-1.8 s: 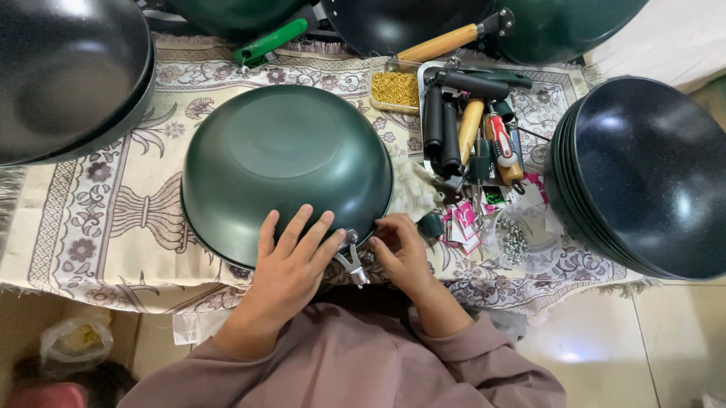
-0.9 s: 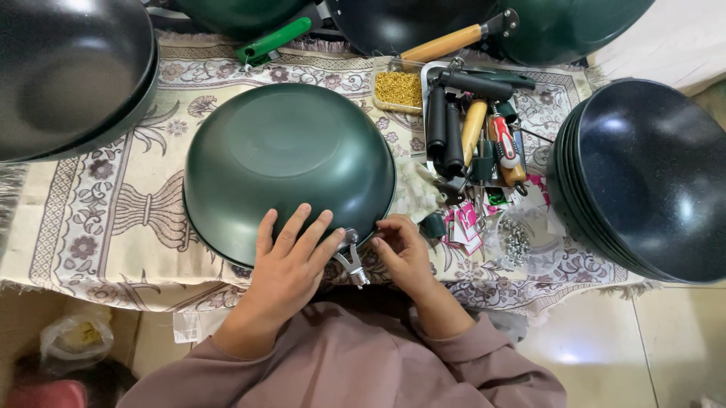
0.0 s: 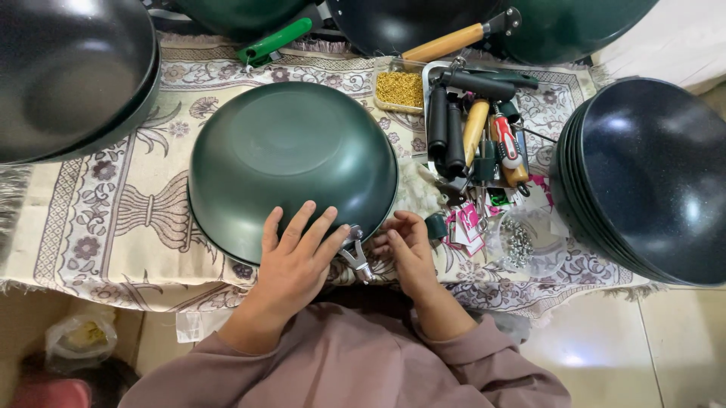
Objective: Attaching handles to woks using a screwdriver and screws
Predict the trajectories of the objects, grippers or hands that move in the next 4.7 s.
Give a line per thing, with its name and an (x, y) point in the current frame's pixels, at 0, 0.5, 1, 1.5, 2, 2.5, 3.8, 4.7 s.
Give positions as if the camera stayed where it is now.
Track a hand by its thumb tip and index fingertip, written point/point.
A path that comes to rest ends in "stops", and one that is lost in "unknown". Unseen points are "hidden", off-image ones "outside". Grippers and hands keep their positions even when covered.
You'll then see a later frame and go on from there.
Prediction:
green wok with black speckled interior and metal bracket: (293, 173) (295, 173) (293, 171) (286, 160) (294, 147) (314, 100) (277, 152) (257, 155)
left hand: (327, 241)/(350, 225) (333, 239)/(354, 224) (328, 240)/(349, 225) (332, 253)/(332, 224) (295, 222)/(249, 178) (309, 222)/(256, 168) (227, 253)/(182, 226) (301, 261)/(315, 236)
right hand: (392, 232)/(396, 213) (367, 254)/(361, 238) (362, 254)/(359, 238) (352, 236)/(354, 210) (374, 212)/(370, 183) (385, 224)/(375, 206) (343, 258)/(334, 241) (413, 243)/(408, 231)

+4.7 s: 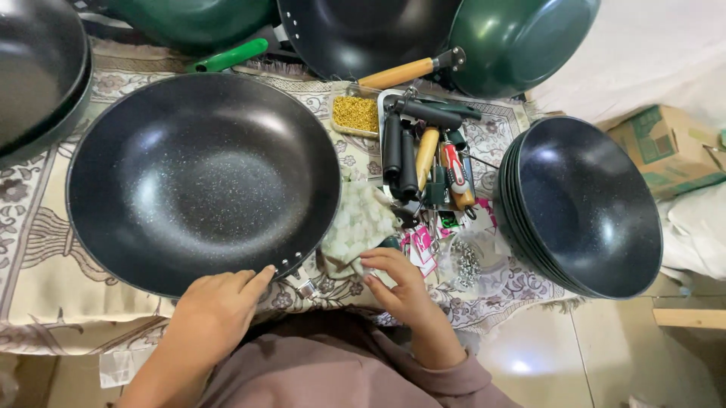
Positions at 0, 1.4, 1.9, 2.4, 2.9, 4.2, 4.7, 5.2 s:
green wok with black speckled interior and metal bracket: (204, 185) (186, 183) (189, 182) (186, 181) (186, 183) (184, 183) (189, 184) (195, 183)
left hand: (251, 296)/(267, 270) (258, 291)/(262, 265) (259, 290)/(263, 265) (266, 292)/(268, 266) (281, 301)/(284, 265) (281, 293)/(285, 266) (271, 286)/(277, 263) (273, 287)/(275, 266)
right hand: (367, 276)/(363, 264) (336, 261)/(328, 249) (343, 269)/(339, 258) (441, 236)/(440, 228) (397, 240)/(395, 231) (357, 248)/(344, 236) (373, 263)/(368, 251) (301, 318)/(306, 279)

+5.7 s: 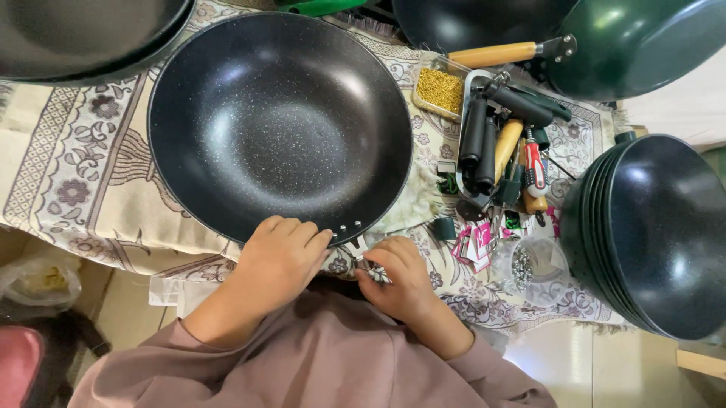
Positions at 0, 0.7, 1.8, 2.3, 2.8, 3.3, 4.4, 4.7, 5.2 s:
green wok with black speckled interior and metal bracket: (280, 130) (278, 132) (272, 141) (263, 141) (261, 139) (262, 138) (258, 145) (258, 144) (261, 138)
black wok handle: (522, 104) (522, 104) (522, 104) (522, 104) (522, 104) (522, 104) (497, 106) (495, 121) (496, 118)
left hand: (328, 248)/(326, 235) (329, 251)/(335, 235) (325, 261)/(337, 239) (317, 262)/(333, 235) (315, 259)/(332, 233) (314, 257)/(331, 232) (314, 263)/(328, 239) (316, 261)/(329, 238) (320, 257)/(330, 235)
right hand: (355, 267)/(364, 256) (366, 267)/(377, 253) (388, 267)/(398, 241) (435, 193)/(442, 183) (453, 154)/(460, 143) (459, 161)/(469, 148) (504, 118)/(496, 96) (507, 131)/(491, 109) (522, 124)/(504, 102)

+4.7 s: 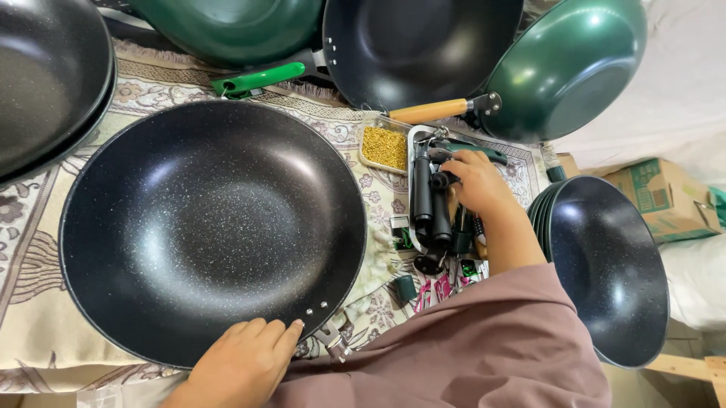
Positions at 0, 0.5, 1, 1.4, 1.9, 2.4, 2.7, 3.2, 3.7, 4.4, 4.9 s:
green wok with black speckled interior and metal bracket: (212, 235) (215, 230) (217, 225) (219, 227) (224, 227) (230, 224) (227, 224) (224, 227) (217, 225) (229, 232) (239, 242)
red and white flag-pattern screwdriver: (485, 216) (485, 216) (485, 216) (485, 216) (485, 216) (485, 216) (485, 216) (485, 216) (485, 216) (507, 235) (465, 322)
black wok handle: (447, 178) (448, 176) (463, 170) stops
left hand: (286, 354)/(298, 325) (289, 350)/(298, 322) (295, 347)/(301, 317) (297, 351)/(301, 319) (292, 352)/(300, 319) (300, 346)/(303, 323) (299, 345)/(303, 324) (298, 347)/(304, 324) (290, 358)/(301, 327) (284, 355)/(299, 343) (133, 379)/(169, 357)
right hand: (459, 186)/(442, 167) (471, 181)/(453, 162) (505, 217)/(491, 200) (515, 275)/(504, 260) (477, 261)/(474, 243) (476, 252)/(476, 245) (478, 260)/(475, 248) (424, 317)/(422, 305) (533, 223)/(531, 211) (508, 250)/(515, 228) (479, 345)/(478, 316)

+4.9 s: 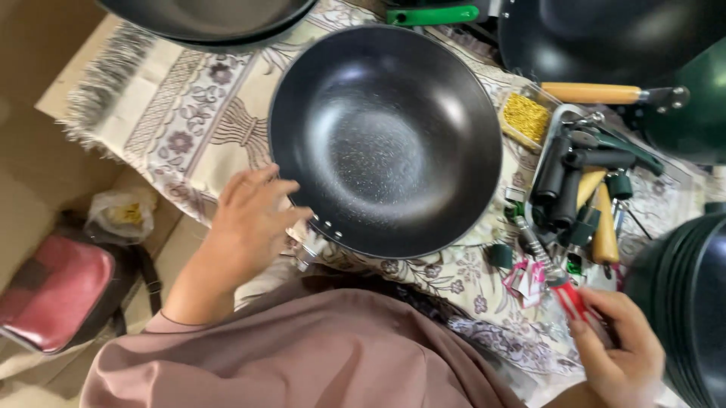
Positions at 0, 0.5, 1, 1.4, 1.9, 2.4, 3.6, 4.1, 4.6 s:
green wok with black speckled interior and metal bracket: (385, 142) (391, 150) (415, 179) (418, 178) (420, 172) (423, 170) stops
red and white flag-pattern screwdriver: (566, 295) (456, 221) (412, 244) (393, 148) (398, 142) (390, 146) (390, 141) (393, 137) (394, 144)
left hand: (276, 220)/(306, 213) (327, 219)/(311, 195) (317, 176)/(316, 149) (313, 135)/(319, 109) (314, 107)/(323, 91) (317, 99)/(325, 89) (317, 104)/(328, 94) stops
right hand: (575, 320)/(583, 294) (464, 233)/(461, 214) (421, 261)/(411, 239) (400, 174)/(401, 134) (406, 151)/(410, 137) (402, 156)/(401, 143) (406, 155)/(408, 136) (402, 146)/(403, 137) (401, 166)/(408, 125)

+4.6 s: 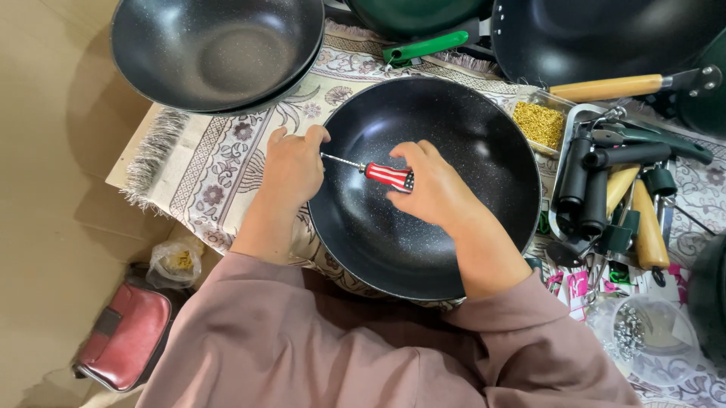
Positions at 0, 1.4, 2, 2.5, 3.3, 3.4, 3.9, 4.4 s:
red and white flag-pattern screwdriver: (383, 175) (381, 170) (382, 177) (387, 172) (392, 162) (391, 160) (387, 162) (385, 165)
left hand: (314, 151)/(324, 141) (312, 151)/(319, 146) (310, 152)/(318, 143) (309, 221)/(282, 210) (325, 195)/(307, 154) (323, 193)/(308, 151) (325, 192)/(315, 151) (328, 189)/(317, 147)
right hand: (395, 193)/(395, 155) (398, 184)/(396, 165) (399, 189)/(394, 172) (400, 185)/(399, 167) (406, 173)/(402, 156) (405, 173)/(401, 155) (400, 170)/(398, 155) (397, 173)/(394, 157)

